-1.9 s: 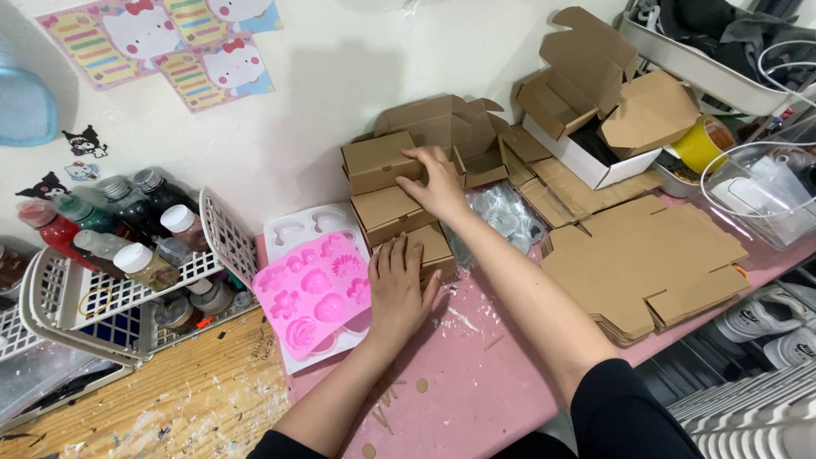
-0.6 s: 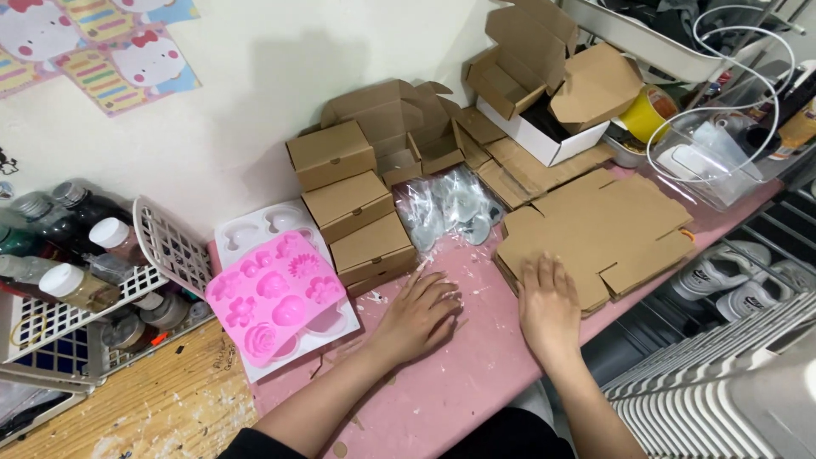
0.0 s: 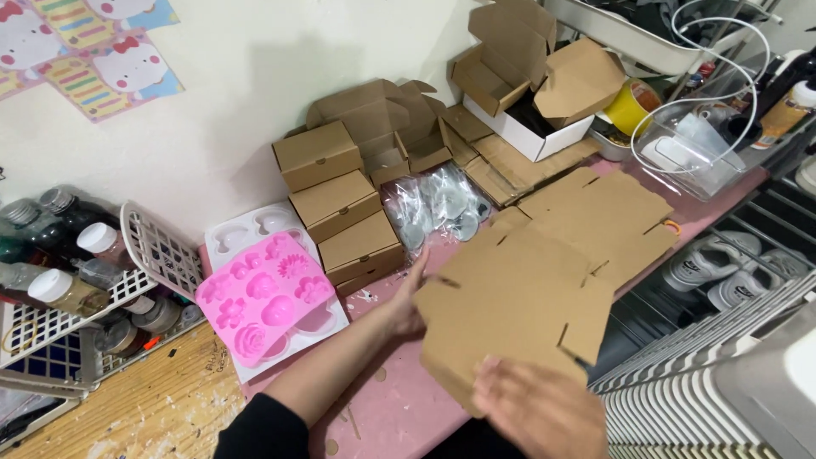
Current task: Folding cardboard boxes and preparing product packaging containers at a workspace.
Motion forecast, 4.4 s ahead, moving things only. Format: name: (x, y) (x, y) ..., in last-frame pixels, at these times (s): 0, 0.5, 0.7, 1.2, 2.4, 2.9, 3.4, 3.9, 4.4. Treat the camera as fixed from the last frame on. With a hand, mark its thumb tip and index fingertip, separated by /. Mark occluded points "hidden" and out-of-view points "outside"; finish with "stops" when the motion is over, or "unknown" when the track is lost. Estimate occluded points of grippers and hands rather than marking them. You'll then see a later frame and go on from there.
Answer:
brown die-cut cardboard box blank: (513, 312) (510, 312) (535, 282) (499, 230) (511, 228) (415, 290) (401, 247) (391, 240) (364, 224)
brown die-cut cardboard box blank: hidden hidden hidden (610, 288) hidden (560, 227) stops
left hand: (424, 249)/(461, 286) (463, 245)/(476, 253) (492, 228)/(495, 236) (445, 208)/(445, 213) (377, 286)/(337, 235) (299, 253)/(365, 243) (342, 246)/(338, 231) (350, 271)/(357, 267) (305, 246)/(304, 232)
right hand: (497, 393)/(489, 372) (465, 418)/(465, 409) (484, 382)/(485, 367) (537, 344)/(578, 290) (594, 252)/(605, 233) (511, 328)/(509, 331) (496, 287)/(484, 272) (481, 272)/(479, 260) (480, 282)/(457, 279)

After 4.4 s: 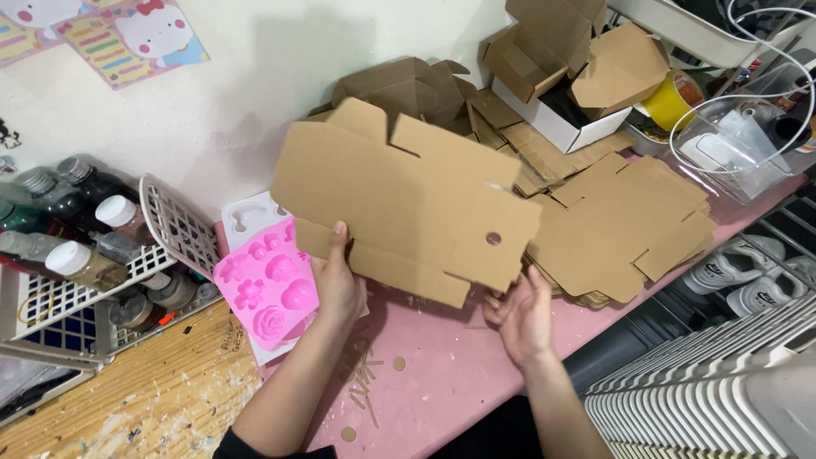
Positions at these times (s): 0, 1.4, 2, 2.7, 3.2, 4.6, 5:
brown die-cut cardboard box blank: (405, 207) (425, 214) (428, 223) (440, 234) (458, 245) (453, 232) (460, 243)
left hand: (338, 226)/(335, 210) (357, 235)/(353, 220) (360, 236)/(361, 217) (366, 235)/(368, 222) (373, 234)/(372, 216) (355, 234)/(355, 218) (368, 237)/(366, 218)
right hand: (517, 273)/(492, 268) (515, 300)/(518, 297) (525, 283)/(515, 249) (556, 269)/(539, 245) (555, 247)/(526, 234) (492, 327)/(481, 314) (482, 329)/(476, 314)

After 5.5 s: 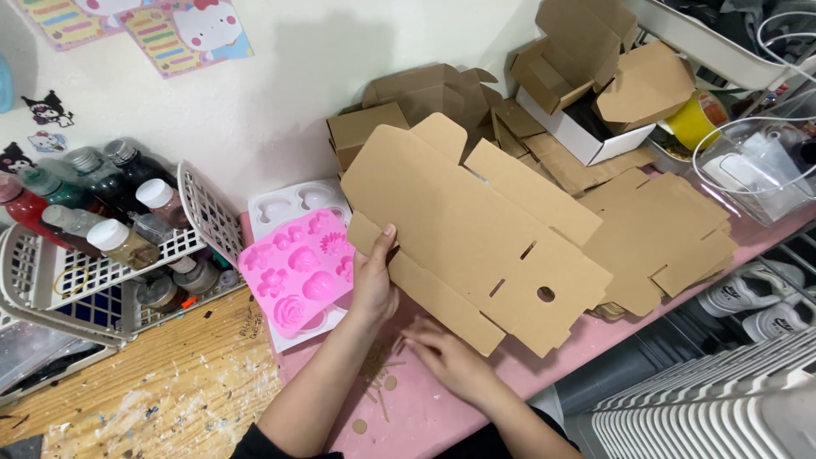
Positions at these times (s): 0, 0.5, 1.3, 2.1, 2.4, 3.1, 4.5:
brown die-cut cardboard box blank: (472, 236) (491, 253) (535, 275) (528, 290) (502, 294) (500, 306) (519, 277)
left hand: (388, 230)/(386, 213) (400, 235)/(399, 220) (463, 288)/(460, 260) (460, 276)/(463, 243) (447, 275)/(441, 252) (451, 287)/(453, 260) (439, 368)/(457, 264)
right hand: (412, 343)/(405, 331) (521, 316)/(485, 302) (566, 322)/(566, 310) (579, 333)/(550, 306) (624, 335)/(579, 285) (588, 342)/(578, 316) (599, 313)/(584, 283)

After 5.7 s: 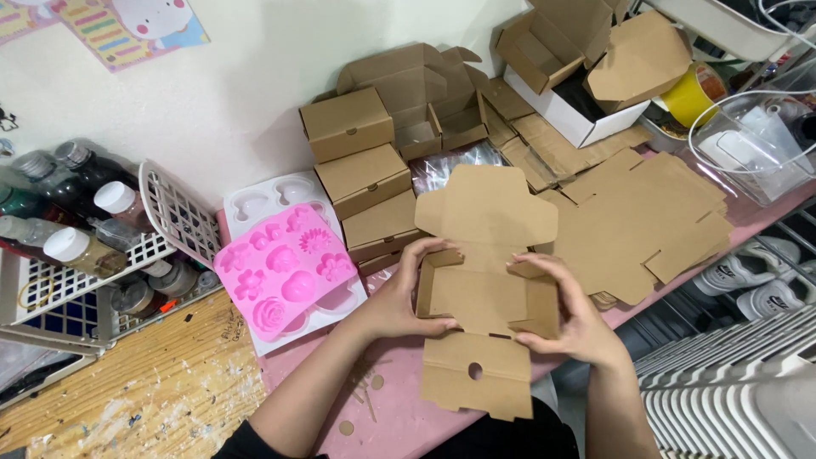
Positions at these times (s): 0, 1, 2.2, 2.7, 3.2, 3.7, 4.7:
brown die-cut cardboard box blank: (485, 291) (486, 306) (486, 304) (477, 290) (481, 295) (482, 315) (478, 314)
left hand: (453, 328)/(442, 241) (480, 350)/(493, 298) (466, 292)/(495, 299) (428, 283)/(423, 269) (472, 355)/(428, 280) (474, 375)/(454, 289) (474, 354)/(461, 329)
right hand: (519, 337)/(536, 258) (487, 353)/(496, 269) (510, 352)/(514, 343) (513, 336)/(516, 329) (511, 344)/(517, 340) (511, 370)/(528, 358) (492, 330)/(503, 301)

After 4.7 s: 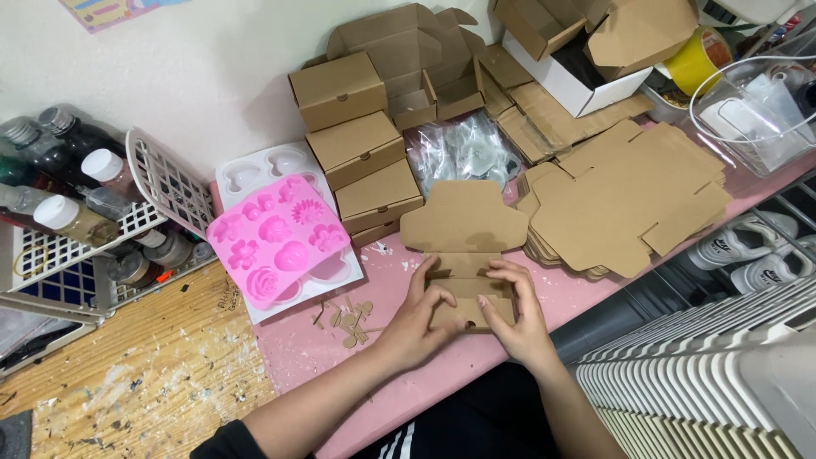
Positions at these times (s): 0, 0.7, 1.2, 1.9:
left hand: (462, 325)/(449, 301) (461, 341)/(441, 325) (459, 344)/(439, 336) (463, 353)/(459, 298)
right hand: (480, 302)/(491, 273) (476, 339)/(484, 328) (476, 346)/(489, 336) (472, 349)/(483, 318)

